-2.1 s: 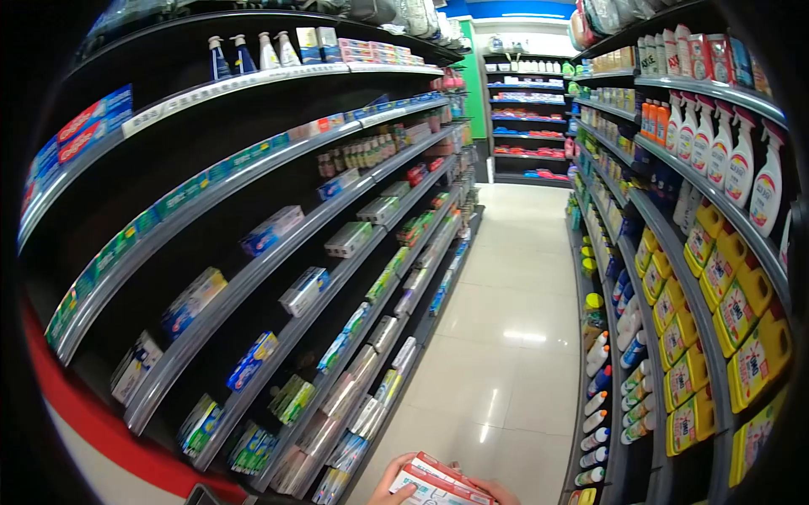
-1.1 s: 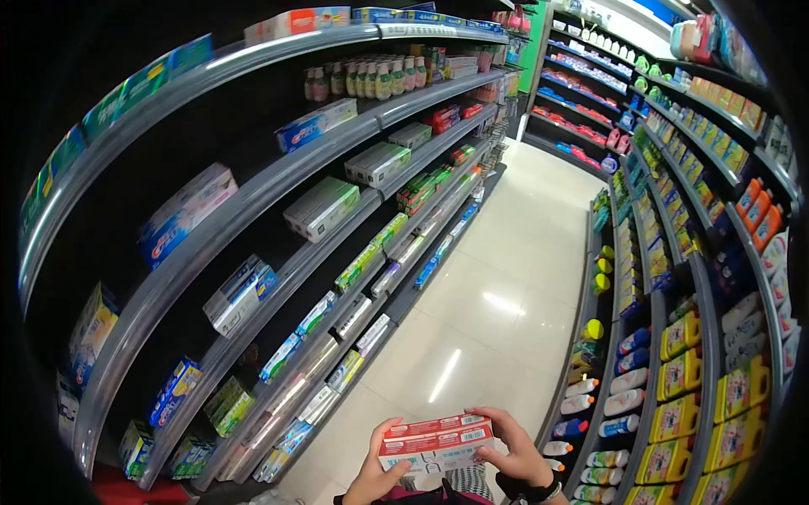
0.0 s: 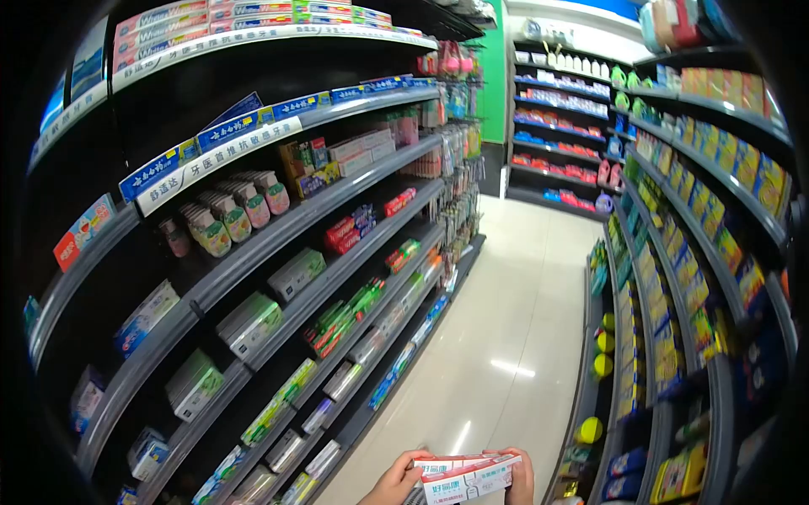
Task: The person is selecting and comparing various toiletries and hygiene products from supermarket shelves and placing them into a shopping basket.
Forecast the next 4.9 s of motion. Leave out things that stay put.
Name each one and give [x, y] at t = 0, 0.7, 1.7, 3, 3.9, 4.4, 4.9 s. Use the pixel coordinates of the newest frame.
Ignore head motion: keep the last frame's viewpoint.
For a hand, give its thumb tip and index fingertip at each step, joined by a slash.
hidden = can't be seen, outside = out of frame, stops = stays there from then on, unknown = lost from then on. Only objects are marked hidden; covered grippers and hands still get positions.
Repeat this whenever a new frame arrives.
red and white toothpaste box: [470, 481] [452, 264] [377, 166] hidden [380, 179] stops
red and white toothpaste box: [451, 463] [382, 284] [408, 210] [376, 153] [373, 159] stops
left hand: [417, 465]/[424, 453] [357, 278]/[364, 281] [396, 204]/[396, 207] [383, 157]/[362, 146] [404, 142]/[390, 139] unknown
right hand: [514, 463]/[504, 452] [468, 243]/[461, 247] [394, 142]/[389, 136] [389, 142]/[390, 131] [402, 152]/[400, 142] unknown

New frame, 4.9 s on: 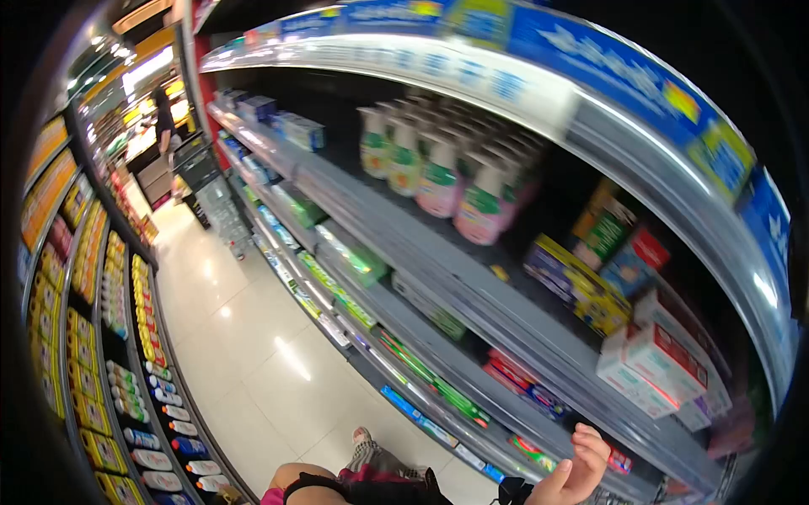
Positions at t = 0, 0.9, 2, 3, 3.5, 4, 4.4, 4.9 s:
left hand: outside [150, 361]/[145, 352] [143, 220]/[142, 216] [123, 173]/[120, 168] [144, 141]/[137, 133] [151, 134]/[146, 126] [166, 134]/[168, 128] [180, 132]/[183, 128]
right hand: [566, 460]/[575, 447] [214, 318]/[211, 310] [173, 199]/[174, 197] [147, 185]/[147, 183] [163, 161]/[163, 159] [168, 151]/[169, 150] [177, 136]/[179, 135] [204, 145]/[210, 142]

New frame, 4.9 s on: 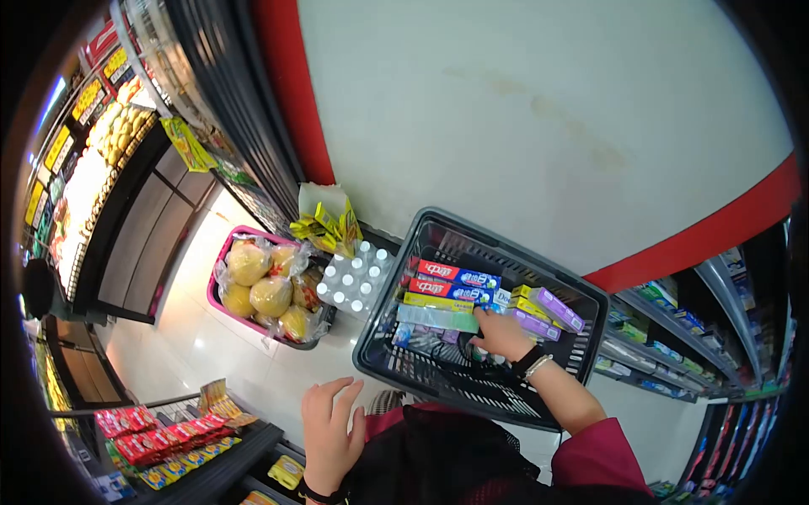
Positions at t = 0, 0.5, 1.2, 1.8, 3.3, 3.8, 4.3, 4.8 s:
green and silver toothpaste box: [437, 318] [457, 315] [384, 345] [322, 339] [588, 472] [650, 461] [688, 440] [701, 439]
yellow toothpaste box: [437, 302] [437, 302] [437, 302] [437, 302] outside outside outside [669, 480]
left hand: [359, 410]/[358, 383] [370, 320]/[378, 289] [350, 282]/[356, 258] [262, 295]/[267, 276] [618, 478]/[618, 478] [672, 461]/[669, 469] [708, 427]/[708, 423] [715, 434]/[718, 425]
right hand: [473, 338]/[478, 312] [492, 317]/[500, 297] [466, 346]/[467, 325] [447, 296]/[449, 276] outside outside outside [693, 485]/[695, 478]

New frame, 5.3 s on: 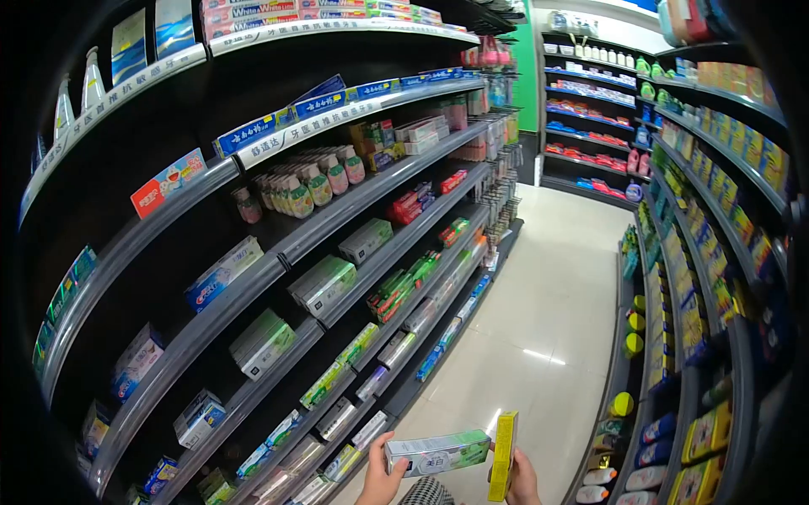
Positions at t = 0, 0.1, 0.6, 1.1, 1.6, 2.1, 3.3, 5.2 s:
green and silver toothpaste box: [437, 453] [440, 418] [424, 271] [395, 230] [396, 227] hidden [391, 215] hidden
yellow toothpaste box: [503, 457] [501, 423] [473, 276] [429, 219] [428, 221] [427, 224] [399, 138] hidden
left hand: [406, 456]/[387, 433] [409, 422]/[388, 405] [406, 286]/[389, 273] [392, 246]/[369, 241] [394, 240]/[371, 241] [391, 243]/[371, 243] [392, 227]/[376, 223] unknown
right hand: [515, 448]/[497, 444] [512, 416]/[495, 414] [481, 267]/[471, 272] [431, 212]/[422, 220] [424, 211]/[416, 218] [423, 216]/[416, 220] [409, 139]/[401, 131] unknown

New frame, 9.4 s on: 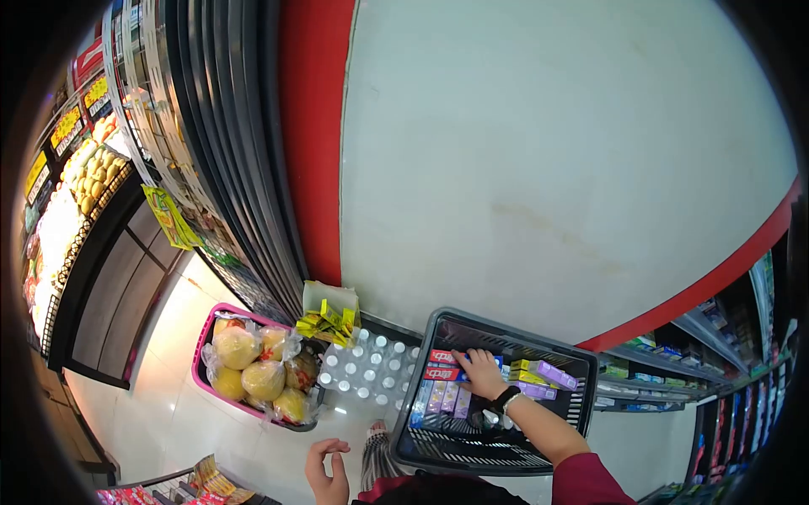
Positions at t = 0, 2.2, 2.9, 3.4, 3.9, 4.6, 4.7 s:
red and blue toothpaste box: [458, 375] [653, 484] [670, 462] [680, 474] [694, 457] [708, 412] [707, 405]
red and blue toothpaste box: [460, 359] hidden hidden hidden hidden [692, 427] [692, 422]
left hand: [337, 452]/[337, 440] [694, 462]/[693, 461] [714, 442]/[713, 440] [720, 458]/[721, 452] [725, 435]/[725, 432] [732, 397]/[730, 397] [731, 393]/[730, 392]
right hand: [462, 382]/[455, 352] [699, 485]/[696, 482] [704, 467]/[702, 464] [708, 477]/[706, 474] [721, 455]/[719, 453] [739, 402]/[737, 403] [738, 398]/[736, 398]

